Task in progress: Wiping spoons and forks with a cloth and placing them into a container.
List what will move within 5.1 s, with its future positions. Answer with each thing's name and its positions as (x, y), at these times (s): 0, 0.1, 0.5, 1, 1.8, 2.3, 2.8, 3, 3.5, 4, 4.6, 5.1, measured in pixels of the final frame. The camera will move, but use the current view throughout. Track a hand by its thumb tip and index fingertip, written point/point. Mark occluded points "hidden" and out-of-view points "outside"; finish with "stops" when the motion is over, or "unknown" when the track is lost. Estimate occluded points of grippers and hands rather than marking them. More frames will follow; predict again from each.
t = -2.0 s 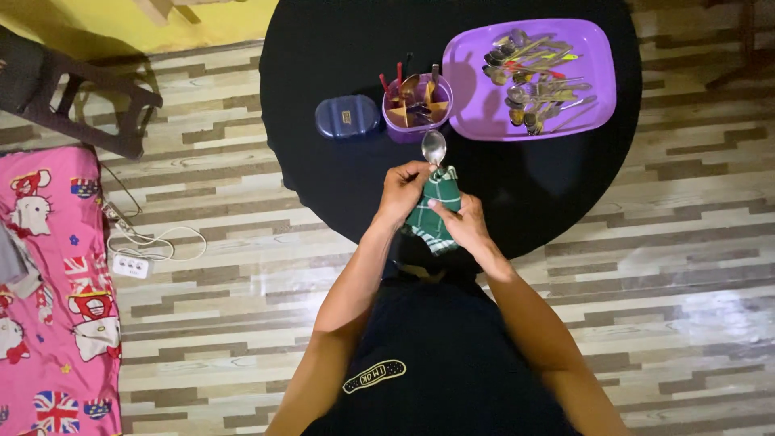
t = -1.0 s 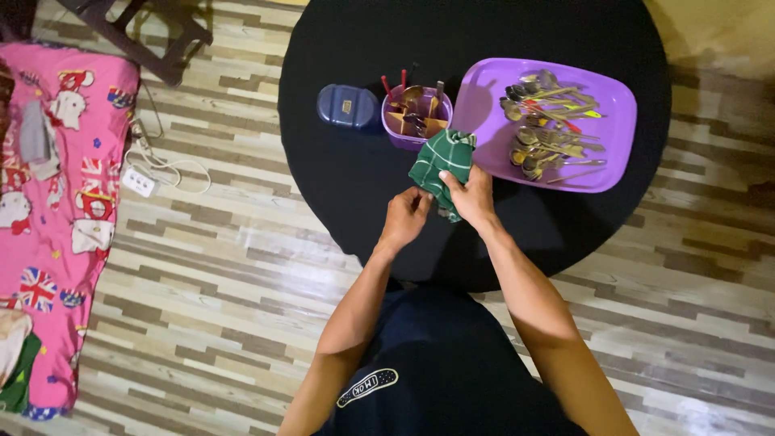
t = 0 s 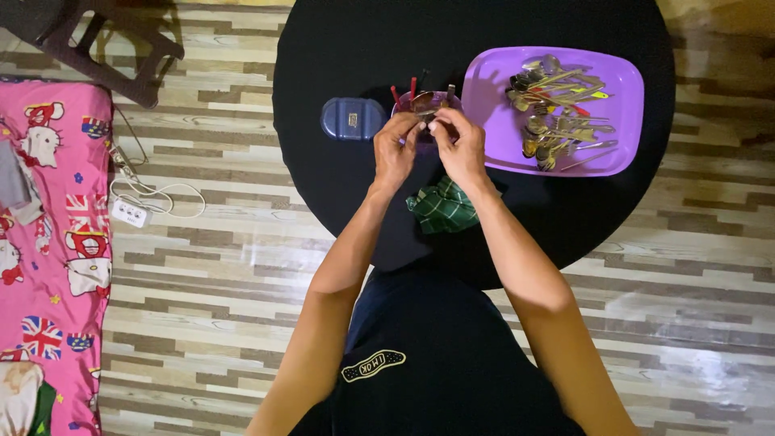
green checked cloth: (446, 207) (446, 207) (446, 207) (446, 207) (446, 207) (446, 207) (446, 207) (446, 207) (443, 195) (470, 196) stops
silver fork: hidden hidden hidden hidden hidden hidden hidden (573, 152) (465, 168) (427, 177) (503, 175) (504, 175)
left hand: (420, 127)/(420, 119) (419, 128)/(422, 120) (411, 133)/(415, 122) (413, 136)/(413, 127) (539, 185)/(538, 173) (578, 179)/(576, 161) (572, 168)/(571, 156) (566, 164)/(567, 149) (455, 188)/(462, 193) (420, 204)/(426, 204) (465, 229)/(472, 225) (464, 235)/(471, 236)
right hand: (433, 125)/(433, 111) (434, 124)/(434, 110) (433, 129)/(431, 120) (435, 141)/(436, 132) (567, 191)/(572, 186) (597, 157)/(596, 151) (606, 159)/(602, 150) (595, 150)/(593, 151) (472, 182)/(471, 187) (479, 206)/(481, 196) (478, 212)/(477, 204) (477, 217)/(477, 209)

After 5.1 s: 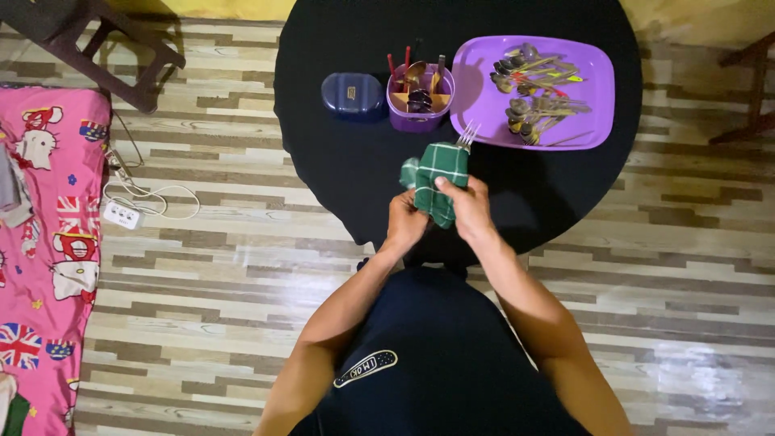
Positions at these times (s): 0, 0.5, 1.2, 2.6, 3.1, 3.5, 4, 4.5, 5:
green checked cloth: (437, 179) (421, 189) (439, 189) (458, 199) (485, 156) (427, 177) (443, 173) (480, 158) (461, 155)
silver fork: (465, 139) (441, 145) (463, 148) (421, 149) (441, 189) (438, 182) (434, 175) (431, 168) (449, 198)
left hand: (431, 202)/(438, 203) (422, 215)/(429, 215) (431, 217)/(440, 217) (420, 160)/(427, 166) (441, 197)/(441, 202) (434, 199)/(433, 188) (429, 183)/(427, 184) (430, 185)/(432, 188) (449, 202)/(452, 209)
right hand: (442, 180)/(442, 173) (430, 187)/(427, 184) (442, 183)/(438, 176) (471, 197)/(468, 188) (515, 146)/(513, 141) (438, 168)/(434, 161) (461, 160)/(451, 155) (491, 143)/(477, 142) (468, 147)/(464, 142)

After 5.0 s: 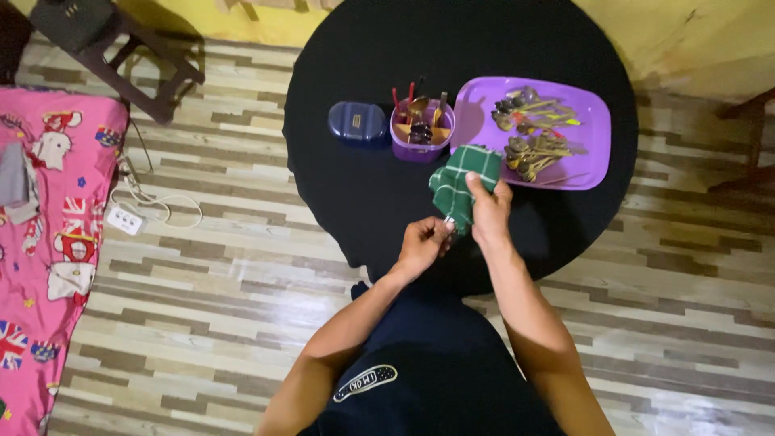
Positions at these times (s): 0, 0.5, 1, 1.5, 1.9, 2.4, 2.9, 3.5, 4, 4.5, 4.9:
green checked cloth: (464, 183) (441, 183) (452, 189) (445, 191) (444, 198) (449, 195) (453, 202) (450, 204) (450, 199) (437, 240) (436, 247)
silver fork: (449, 223) (466, 190) (484, 156) (475, 157) (475, 159) (490, 163) (490, 169) (481, 168) (489, 163) (450, 183) (434, 171)
left hand: (449, 227)/(451, 235) (431, 213)/(432, 229) (437, 222)/(439, 234) (433, 224)/(435, 236) (426, 223)/(429, 234) (434, 223)/(438, 231) (438, 232)/(440, 241) (438, 231)/(440, 239) (439, 228)/(440, 239) (433, 198)/(428, 185) (438, 186)/(440, 189)
right hand: (470, 176)/(467, 170) (455, 170)/(450, 165) (465, 176)/(458, 172) (456, 179)/(450, 175) (455, 185)/(448, 179) (470, 188)/(468, 179) (471, 194)/(467, 185) (465, 194)/(460, 189) (468, 192)/(466, 186) (447, 223)/(440, 213) (442, 230)/(443, 229)

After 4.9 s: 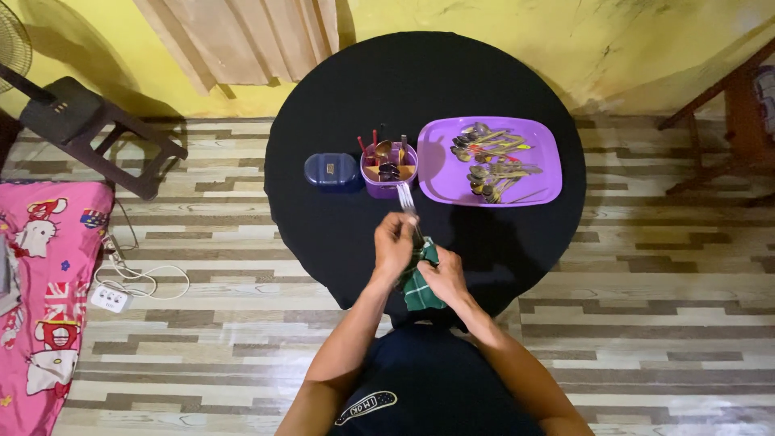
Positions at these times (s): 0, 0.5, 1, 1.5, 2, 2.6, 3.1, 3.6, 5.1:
green checked cloth: (423, 279) (435, 231) (469, 201) (431, 225) (418, 234) (416, 239) (421, 232) (422, 233) (407, 234)
silver fork: (409, 208) (412, 211) (414, 213) hidden hidden (435, 205) (440, 195) hidden (410, 193)
left hand: (415, 221)/(417, 223) (433, 243)/(435, 236) (414, 228)/(419, 237) (421, 244)/(427, 254) (430, 247)/(433, 249) (422, 245)/(425, 243) (415, 257)/(415, 266) (411, 257)/(407, 266) (406, 253)/(411, 249)
right hand: (426, 262)/(426, 260) (447, 222)/(441, 216) (488, 189)/(473, 181) (435, 213)/(437, 203) (428, 220)/(424, 216) (426, 228)/(423, 223) (425, 222)/(423, 216) (420, 225)/(421, 215) (405, 223)/(404, 215)

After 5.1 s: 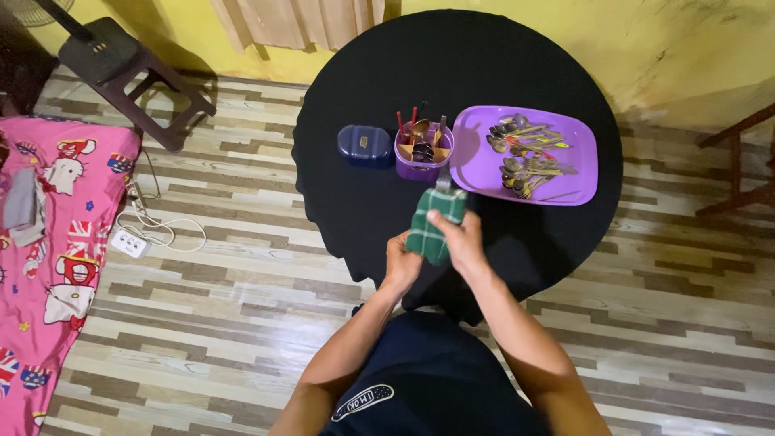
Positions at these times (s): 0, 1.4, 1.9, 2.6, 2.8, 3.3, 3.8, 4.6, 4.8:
green checked cloth: (435, 223) (500, 204) (532, 168) (457, 211) (458, 205) (440, 228) (425, 249) (454, 204) (472, 191)
silver fork: (443, 182) hidden (455, 214) (483, 188) (491, 181) (450, 188) (432, 199) (425, 206) (423, 208)
left hand: (430, 242)/(435, 239) (470, 207)/(472, 211) (458, 229)/(459, 230) (446, 230)/(447, 227) (439, 231)/(441, 239) (424, 235)/(427, 235) (429, 209)/(433, 212) (435, 219)/(433, 217) (427, 218)/(424, 218)
right hand: (434, 212)/(433, 204) (515, 198)/(507, 189) (547, 156)/(539, 148) (460, 200)/(460, 195) (460, 195)/(460, 192) (442, 215)/(444, 211) (423, 239)/(428, 236) (454, 188)/(455, 186) (473, 174)/(473, 173)

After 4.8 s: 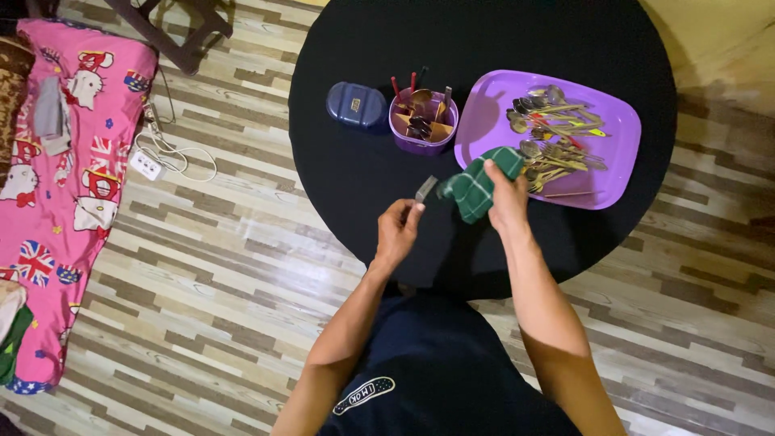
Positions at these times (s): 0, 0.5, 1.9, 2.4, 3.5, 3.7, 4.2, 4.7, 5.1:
green checked cloth: (482, 183) (454, 202) (444, 229) stops
silver fork: (421, 196) hidden (444, 133) hidden hidden hidden hidden hidden hidden
left hand: (424, 209)/(421, 207) (422, 208)/(424, 209) (444, 136)/(447, 126) (444, 141)/(447, 135) (439, 146)/(444, 125) (445, 166)/(448, 145) (471, 191)/(465, 156) (522, 208)/(524, 174) (546, 196)/(543, 167)
right hand: (486, 164)/(487, 162) (455, 182)/(456, 186) (455, 136)/(456, 132) (455, 150)/(456, 144) (459, 148)/(465, 137) (466, 168)/(474, 152) (475, 199)/(484, 171) (531, 225)/(557, 201) (571, 222)/(589, 204)

